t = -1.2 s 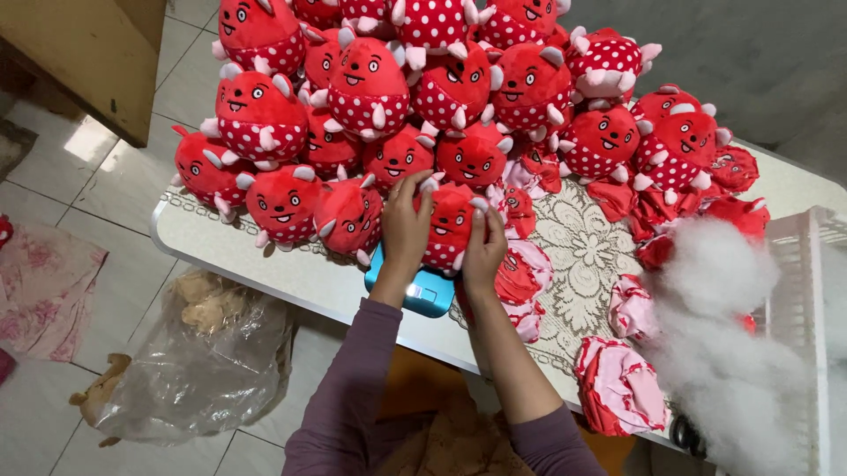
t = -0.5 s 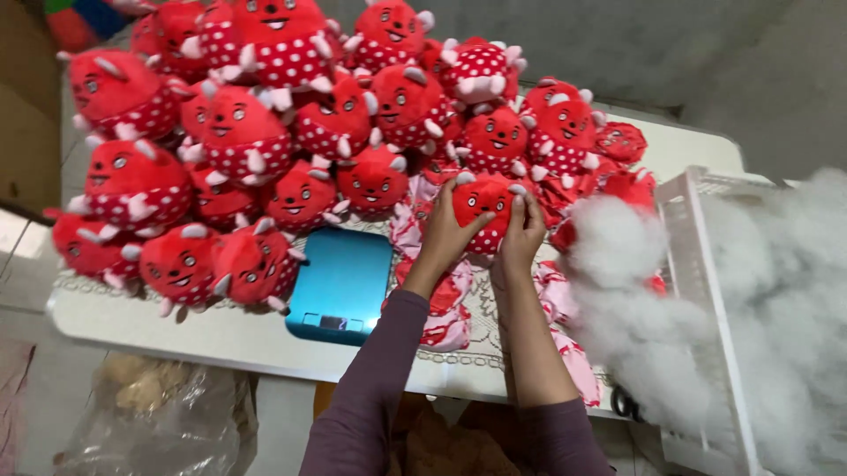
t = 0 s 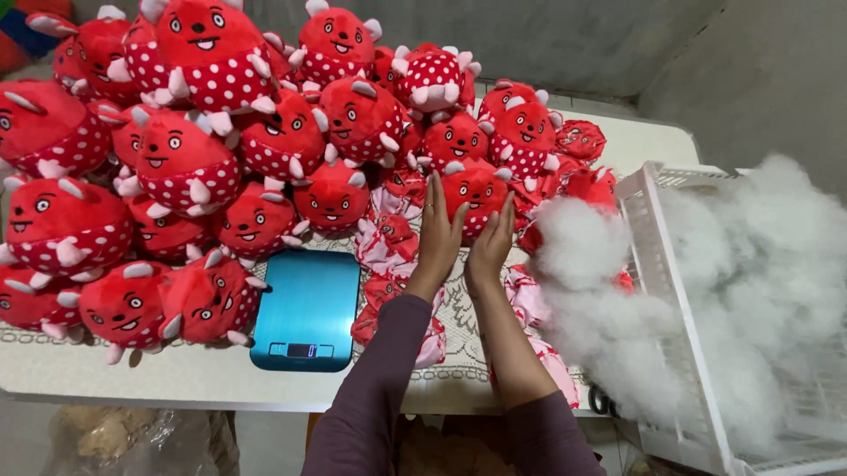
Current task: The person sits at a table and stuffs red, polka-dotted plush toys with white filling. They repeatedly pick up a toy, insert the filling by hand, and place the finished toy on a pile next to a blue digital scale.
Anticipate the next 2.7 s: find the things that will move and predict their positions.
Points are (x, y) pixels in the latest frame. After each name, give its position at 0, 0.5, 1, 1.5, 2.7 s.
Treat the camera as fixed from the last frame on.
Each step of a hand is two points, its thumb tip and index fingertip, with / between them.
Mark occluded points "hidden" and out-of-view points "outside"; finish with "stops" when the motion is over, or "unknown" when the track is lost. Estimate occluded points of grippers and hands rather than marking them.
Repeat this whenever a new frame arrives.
left hand: (467, 203)/(437, 171) (466, 204)/(462, 177) (460, 210)/(453, 184) (462, 212)/(456, 185) (483, 252)/(490, 226)
right hand: (496, 211)/(514, 189) (487, 211)/(499, 188) (479, 217)/(490, 195) (468, 209)/(480, 184) (533, 253)/(541, 230)

